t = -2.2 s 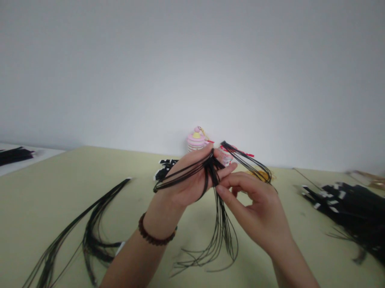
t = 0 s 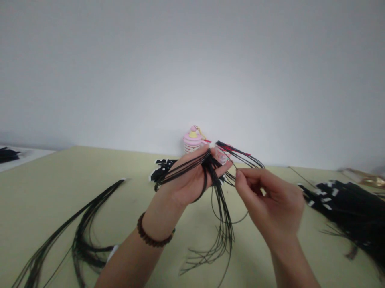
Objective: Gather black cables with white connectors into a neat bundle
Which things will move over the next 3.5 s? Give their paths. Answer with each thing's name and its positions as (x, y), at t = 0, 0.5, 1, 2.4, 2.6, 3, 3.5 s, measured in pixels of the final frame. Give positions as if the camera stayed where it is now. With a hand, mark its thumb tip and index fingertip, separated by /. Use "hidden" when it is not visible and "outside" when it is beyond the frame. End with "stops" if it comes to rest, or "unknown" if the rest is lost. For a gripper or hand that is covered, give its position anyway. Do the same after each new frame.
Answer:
black wire harness with white connectors: (210, 165) (211, 167) (217, 172) (189, 154) (190, 153) (200, 159) (199, 158)
left hand: (211, 151)/(209, 147) (213, 148)/(215, 149) (224, 150)/(227, 163) (184, 139)/(184, 136) (186, 140)/(183, 136) (199, 140)/(201, 139) (197, 142)/(197, 136)
right hand: (242, 174)/(239, 181) (243, 175)/(239, 181) (243, 175)/(240, 175) (237, 162)/(231, 159) (234, 162)/(232, 157) (248, 156)/(248, 154) (246, 159)/(247, 155)

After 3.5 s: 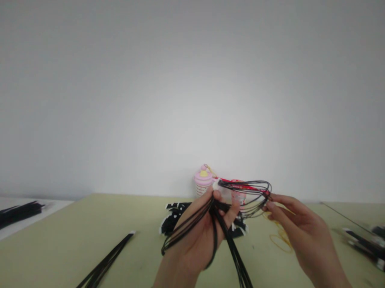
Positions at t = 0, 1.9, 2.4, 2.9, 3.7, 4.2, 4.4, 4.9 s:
black wire harness with white connectors: (217, 208) (218, 207) (223, 208) (227, 213) (236, 221) (236, 222) (235, 221) (238, 227)
left hand: (213, 192)/(213, 187) (217, 194)/(217, 193) (222, 195)/(223, 195) (226, 196)/(227, 197) (236, 196)/(242, 207) (235, 194)/(242, 208) (234, 193)/(242, 209) (237, 199)/(246, 214)

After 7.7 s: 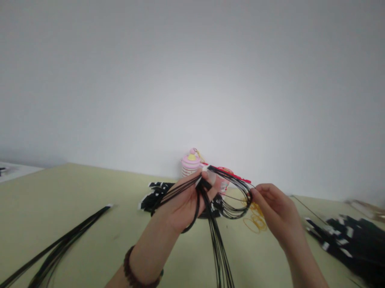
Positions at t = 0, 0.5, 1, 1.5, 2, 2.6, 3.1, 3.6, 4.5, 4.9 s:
black wire harness with white connectors: (204, 186) (201, 185) (207, 188) (206, 188) (209, 187) (211, 189) (205, 191) (206, 193) (212, 197) (212, 199)
left hand: (202, 174)/(202, 170) (200, 170)/(199, 168) (207, 172)/(206, 172) (204, 169)/(204, 167) (207, 169)/(214, 171) (208, 171)/(214, 171) (205, 178)/(204, 177) (205, 178)/(204, 175) (213, 181)/(213, 180) (215, 178)/(217, 185)
right hand: (251, 192)/(253, 194) (226, 207)/(224, 212) (222, 207)/(219, 215) (224, 217)/(218, 219) (210, 217)/(212, 229) (226, 209)/(221, 216) (320, 214)/(313, 202) unknown

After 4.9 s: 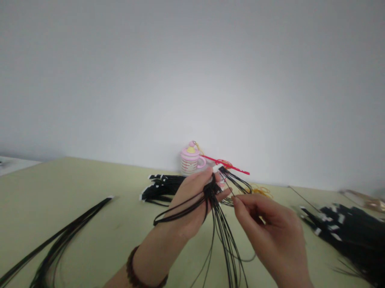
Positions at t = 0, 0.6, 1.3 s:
black wire harness with white connectors: (212, 191) (218, 200) (213, 195)
left hand: (215, 170)/(217, 177) (228, 176)/(232, 194) (217, 171)/(221, 180)
right hand: (238, 200)/(234, 212) (240, 195)/(239, 196) (236, 196)/(233, 193)

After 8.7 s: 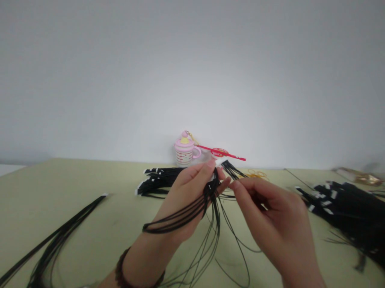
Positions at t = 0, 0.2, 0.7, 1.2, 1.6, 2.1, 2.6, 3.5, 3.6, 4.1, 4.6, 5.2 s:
black wire harness with white connectors: (212, 189) (213, 190) (212, 188) (213, 191) (213, 191) (214, 193) (213, 192) (191, 172) (190, 172) (188, 169) (196, 177) (197, 180)
left hand: (218, 165)/(226, 177) (218, 163)/(227, 177) (217, 163)/(226, 176) (216, 162)/(223, 180) (217, 164)/(225, 181) (219, 165)/(227, 182) (219, 165)/(224, 183) (190, 153)/(191, 152) (186, 154)/(188, 150) (182, 151)/(183, 152) (195, 155)/(199, 159) (200, 157)/(204, 163)
right hand: (236, 185)/(233, 199) (237, 184)/(233, 199) (237, 183)/(230, 194) (235, 179)/(228, 194) (235, 180)/(228, 196) (235, 179)/(228, 196) (233, 179)/(226, 195) (257, 172)/(260, 187) (256, 174)/(258, 188) (244, 182)/(257, 185) (211, 199)/(207, 208) (211, 203)/(210, 217)

